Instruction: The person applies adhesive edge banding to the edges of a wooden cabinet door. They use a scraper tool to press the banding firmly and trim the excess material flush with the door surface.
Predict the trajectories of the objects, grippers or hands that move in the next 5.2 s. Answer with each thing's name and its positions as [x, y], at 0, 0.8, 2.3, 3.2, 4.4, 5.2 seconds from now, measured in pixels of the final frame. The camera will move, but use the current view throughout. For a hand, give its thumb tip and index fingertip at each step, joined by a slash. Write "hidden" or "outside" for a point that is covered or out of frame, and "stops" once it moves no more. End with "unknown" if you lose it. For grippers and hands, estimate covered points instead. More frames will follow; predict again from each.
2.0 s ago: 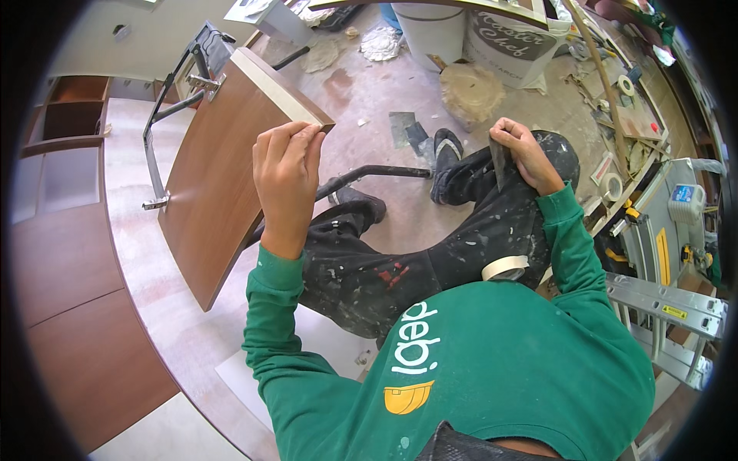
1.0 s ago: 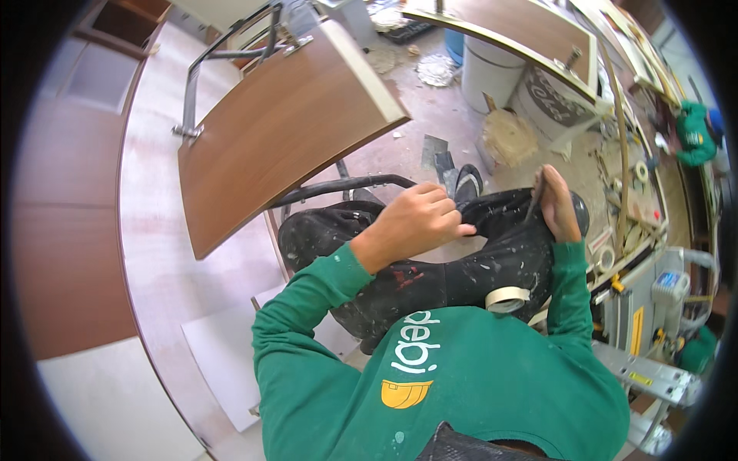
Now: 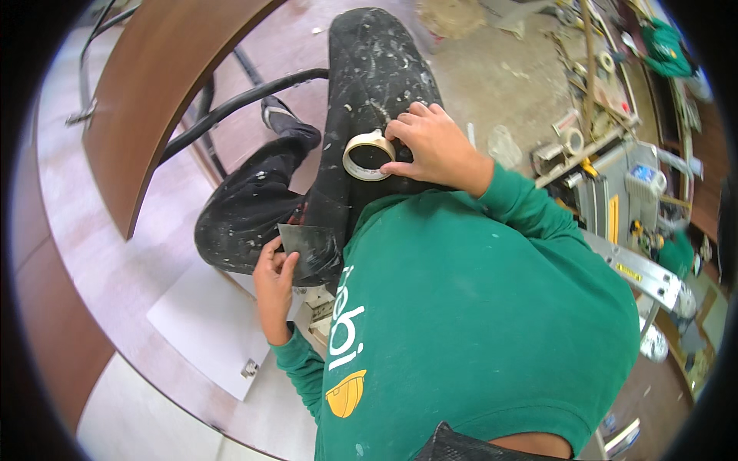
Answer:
roll of cream masking tape: [369, 157] [268, 217] [156, 268] [168, 252] [171, 252] [161, 256]
left hand: [296, 256]/[286, 239] [283, 246]/[281, 227] [133, 245]/[150, 233] [142, 235]/[158, 225] [146, 234]/[162, 225] [135, 236]/[151, 227]
right hand: [392, 164]/[398, 140] [261, 198]/[232, 196] [87, 112]/[95, 96] [95, 108]/[100, 100] [93, 110]/[98, 96] [107, 149]/[98, 153]

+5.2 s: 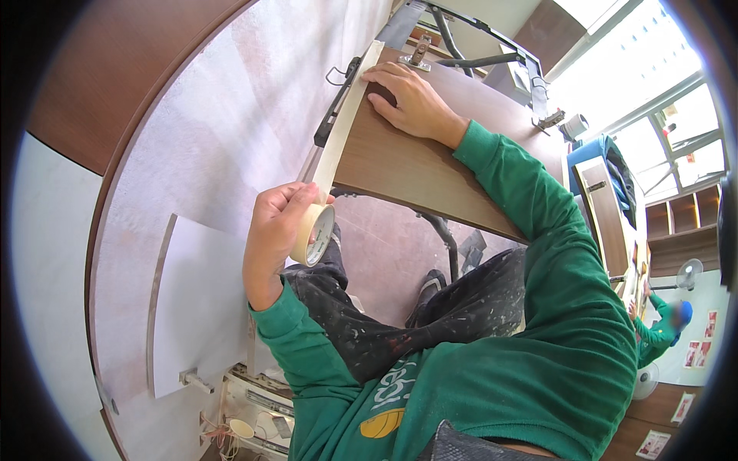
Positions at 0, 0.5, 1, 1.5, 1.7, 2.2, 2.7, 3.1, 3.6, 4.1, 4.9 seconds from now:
roll of cream masking tape: [312, 234] [311, 236] [331, 227] [312, 240] [314, 241] [314, 241] [312, 240] [309, 239] [308, 229] [311, 212] [326, 196]
left hand: [315, 183]/[329, 201] [313, 185]/[327, 202] [322, 174]/[341, 188] [313, 187]/[324, 206] [316, 189]/[327, 209] [316, 189]/[328, 209] [319, 190]/[327, 210] [317, 190]/[324, 209] [323, 186]/[327, 204] [325, 185]/[319, 175] [324, 180]/[316, 169]
right hand: [376, 98]/[364, 81] [378, 97]/[363, 79] [375, 98]/[369, 71] [377, 98]/[361, 77] [377, 97]/[361, 78] [379, 94]/[360, 77] [374, 104]/[356, 84] [358, 114]/[356, 72] [357, 80]/[371, 53] [406, 352]/[395, 322] [397, 364]/[398, 354]

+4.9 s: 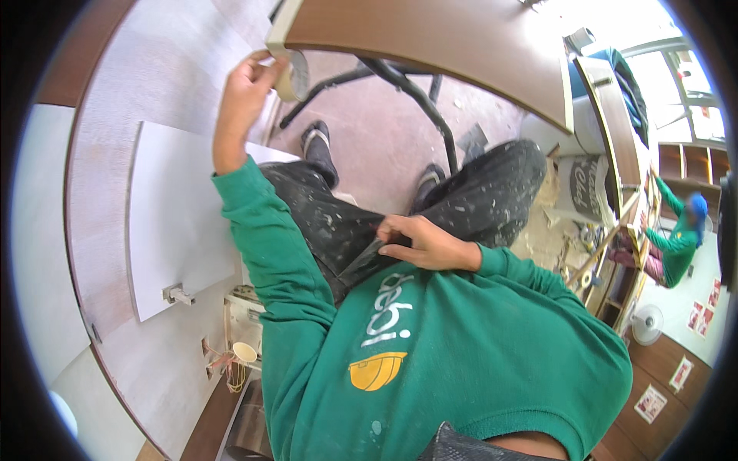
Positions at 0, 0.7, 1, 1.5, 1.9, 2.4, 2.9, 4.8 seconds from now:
roll of cream masking tape: [292, 76] [284, 78] [281, 95] [283, 91] [282, 91] [284, 97] [273, 100] [274, 100]
flat dark metal scraper: [364, 258] outside [296, 22] [294, 27] [292, 28] [294, 28] [288, 28] [287, 29]
left hand: [285, 58]/[280, 55] [280, 46]/[276, 66] [281, 51]/[281, 65] [281, 50]/[279, 59] [278, 51]/[277, 60] [279, 51]/[278, 64] [277, 46]/[271, 60] [270, 50]/[267, 60]
right hand: [384, 254]/[385, 243] outside [286, 27]/outside [287, 34]/outside [286, 35]/outside [287, 35]/[284, 2] [280, 37]/[281, 5] [277, 38]/[279, 7]

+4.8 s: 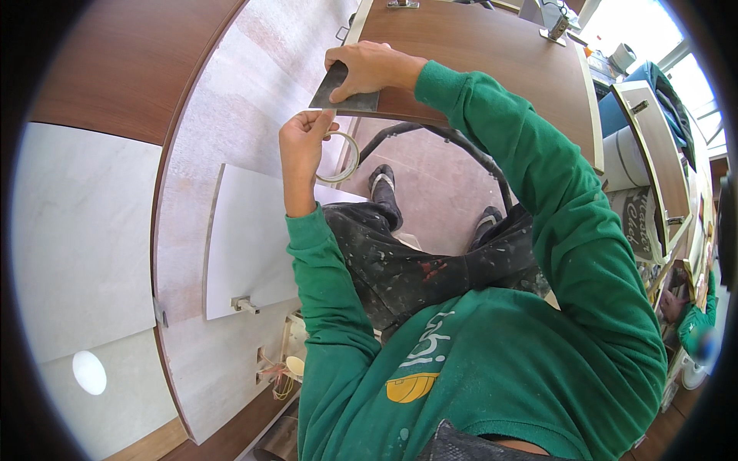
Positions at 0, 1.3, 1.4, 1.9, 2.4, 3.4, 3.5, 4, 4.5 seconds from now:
roll of cream masking tape: [336, 157] [320, 155] [313, 153] [313, 155] [388, 192] [412, 299] stops
flat dark metal scraper: [344, 90] [341, 92] [341, 91] [340, 93] [338, 96] [348, 84] [329, 45] [350, 37] [353, 39]
left hand: [331, 111]/[330, 118] [330, 113]/[318, 116] [330, 113]/[319, 114] [330, 112]/[320, 115] [414, 198]/[403, 187] [278, 165]/[282, 149] [273, 105]/[299, 92] [337, 32]/[326, 26] [349, 27]/[332, 19]
right hand: [336, 100]/[334, 69] [334, 102]/[331, 72] [334, 103]/[330, 72] [330, 106]/[328, 73] [329, 104]/[327, 74] [356, 80]/[331, 58] [351, 48]/[342, 37] outside [366, 11]/[366, 15]

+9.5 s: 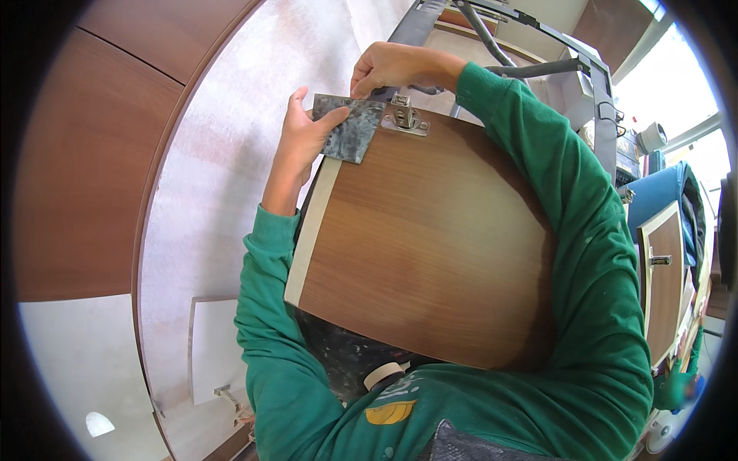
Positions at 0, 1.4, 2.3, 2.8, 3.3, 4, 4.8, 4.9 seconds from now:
flat dark metal scraper: [347, 128] [350, 125] [351, 125] [353, 124] [355, 123] [261, 177] [247, 179] [231, 189]
left hand: [350, 111]/[306, 93] [349, 110]/[305, 92] [348, 110]/[304, 92] [349, 109]/[306, 92] [356, 106]/[313, 90] [248, 174]/[251, 157] [225, 180]/[235, 166] [216, 190]/[226, 173]
right hand: [355, 96]/[357, 95] [363, 96]/[364, 91] [363, 91]/[363, 79] [367, 98]/[370, 93] [370, 96]/[367, 91] [654, 311]/[652, 298] [561, 381]/[563, 378] [567, 377]/[569, 375]

